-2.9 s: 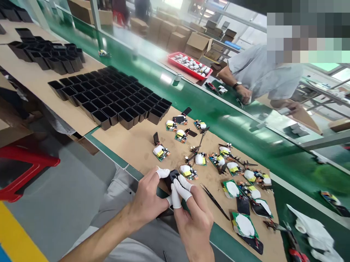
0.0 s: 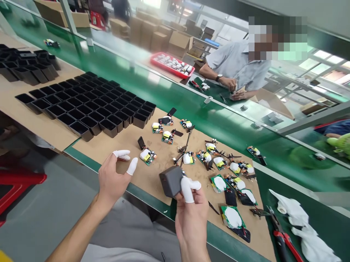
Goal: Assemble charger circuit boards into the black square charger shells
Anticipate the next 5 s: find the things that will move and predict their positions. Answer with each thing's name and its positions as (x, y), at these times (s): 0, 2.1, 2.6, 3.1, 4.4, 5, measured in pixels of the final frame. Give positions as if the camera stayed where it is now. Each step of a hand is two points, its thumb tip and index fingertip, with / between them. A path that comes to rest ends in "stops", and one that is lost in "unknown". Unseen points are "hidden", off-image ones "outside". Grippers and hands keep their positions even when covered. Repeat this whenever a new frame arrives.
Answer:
black charger with plug cap: (172, 181) (239, 80) (229, 75) (178, 84) stops
black square charger shell: (109, 127) (109, 127) (109, 127) (109, 127) (154, 206) (137, 171)
green circuit board with plug cap: (255, 153) (255, 153) (255, 153) (218, 117) (170, 183) (184, 193)
right hand: (182, 181)/(176, 177) (200, 113)/(203, 111) (202, 112)/(204, 109) (207, 121)/(209, 118) (165, 191)/(171, 177) (181, 198)/(188, 185)

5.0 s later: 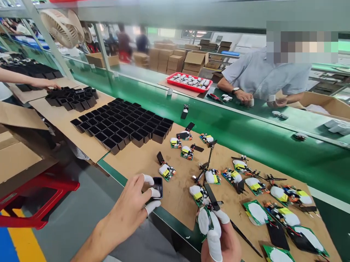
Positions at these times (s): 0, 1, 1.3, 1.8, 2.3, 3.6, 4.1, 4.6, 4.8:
black square charger shell: (155, 188) (175, 237) (176, 237) (176, 238) (179, 234) (191, 208) (190, 208) (175, 207) (159, 199)
green circuit board with plug cap: (207, 220) (195, 250) (192, 249) (189, 245) (186, 231) hidden hidden hidden hidden
black tweezers: (245, 237) (245, 237) (245, 237) (245, 237) (245, 237) (245, 237) (245, 237) (245, 237) (233, 232)
left hand: (153, 197)/(157, 190) (178, 241)/(182, 209) (179, 242)/(183, 210) (182, 244)/(184, 210) (187, 247)/(184, 210) (192, 236)/(182, 205) (200, 229)/(180, 201) (188, 224)/(168, 198) (174, 213)/(158, 194)
right hand: (205, 227)/(213, 212) outside/(200, 228) outside/(196, 225) outside/(191, 223) (171, 251)/(182, 209) (204, 214)/(190, 206) (191, 213)/(177, 202) (201, 219)/(201, 214) (228, 225)/(230, 220)

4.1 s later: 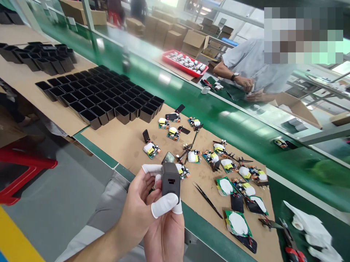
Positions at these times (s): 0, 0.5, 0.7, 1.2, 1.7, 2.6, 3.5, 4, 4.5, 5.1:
black square charger shell: (171, 182) (161, 179) (147, 173) (163, 184) (162, 184) (158, 186) (154, 178) (154, 175) (150, 174) (144, 178)
black tweezers: (208, 200) (208, 200) (207, 199) (201, 217) (187, 206) (179, 208) (209, 200) stops
left hand: (180, 197)/(164, 173) (170, 192)/(153, 171) (157, 183)/(142, 167) (166, 196)/(154, 175) (163, 193)/(154, 175) (157, 192)/(148, 175) (150, 185)/(147, 168) (153, 184)/(153, 169) (152, 183)/(152, 174) (154, 183)/(151, 174)
right hand: (173, 184)/(161, 175) (182, 189)/(182, 185) (203, 194)/(205, 190) (190, 208)/(184, 206) (185, 204)/(174, 195) (175, 202)/(164, 187) (155, 188)/(157, 172) (161, 175)/(166, 154) (168, 180)/(161, 184) (165, 189)/(157, 180)

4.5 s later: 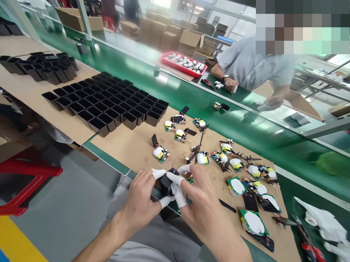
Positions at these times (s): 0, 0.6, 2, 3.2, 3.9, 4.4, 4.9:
black square charger shell: (168, 183) (165, 189) (165, 179) (260, 103) (233, 79) stops
black square charger shell: (130, 120) (130, 120) (130, 120) (130, 120) (130, 120) (130, 120) (141, 149)
green circuit board with plug cap: (200, 124) (200, 124) (200, 124) (200, 124) (205, 126) (212, 121) (236, 171)
left hand: (165, 189)/(164, 180) (167, 189)/(165, 180) (164, 185)/(164, 179) (154, 183)/(155, 175) unknown
right hand: (182, 186)/(176, 191) (181, 196)/(172, 187) (177, 194)/(165, 192) (239, 117)/(241, 118) (200, 130)/(199, 125) (201, 122)/(204, 125) (238, 175)/(225, 160)

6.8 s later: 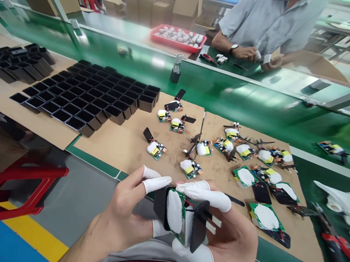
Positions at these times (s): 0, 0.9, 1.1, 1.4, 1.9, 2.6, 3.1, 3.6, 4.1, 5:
black square charger shell: (162, 205) (161, 206) (165, 205) (164, 208) (165, 210) (167, 219) outside outside outside (228, 248)
green circuit board with plug cap: (177, 213) (175, 212) (190, 219) (185, 221) (181, 220) (187, 232) outside outside hidden outside
left hand: (177, 212)/(175, 180) (172, 210)/(175, 183) (174, 211)/(171, 180) (173, 210)/(174, 182) (174, 211)/(178, 185) (175, 222)/(181, 193) outside outside outside (222, 253)/(252, 228)
right hand: (168, 242)/(185, 196) (168, 235)/(182, 196) (189, 248)/(203, 198) (178, 249)/(198, 201) (173, 240)/(189, 200) (179, 249)/(197, 209) outside outside unknown

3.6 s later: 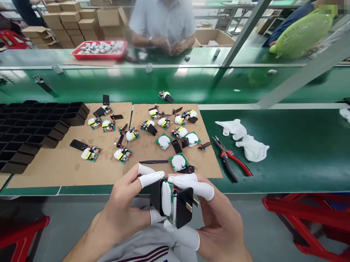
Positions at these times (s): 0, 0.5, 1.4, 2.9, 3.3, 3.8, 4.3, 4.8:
black tweezers: (154, 162) (154, 162) (154, 162) (154, 162) (154, 162) (154, 162) (154, 162) (148, 159)
black square charger shell: (157, 196) (166, 199) (106, 181) (123, 170) (129, 168) (124, 160) (138, 160) (115, 161)
green circuit board with plug cap: (168, 199) (183, 207) (110, 181) (127, 170) (132, 168) (128, 158) hidden hidden
left hand: (161, 197)/(167, 174) (173, 201)/(177, 174) (118, 188)/(111, 161) (130, 174)/(129, 154) (136, 173)/(129, 151) (125, 165)/(117, 146) (132, 166)/(127, 150) (113, 163)/(109, 147)
right hand: (162, 222)/(173, 185) (174, 232)/(191, 186) (107, 200)/(102, 164) (124, 181)/(122, 154) (145, 180)/(143, 173) (129, 174)/(126, 167) (145, 165)/(133, 161) (146, 164)/(146, 154)

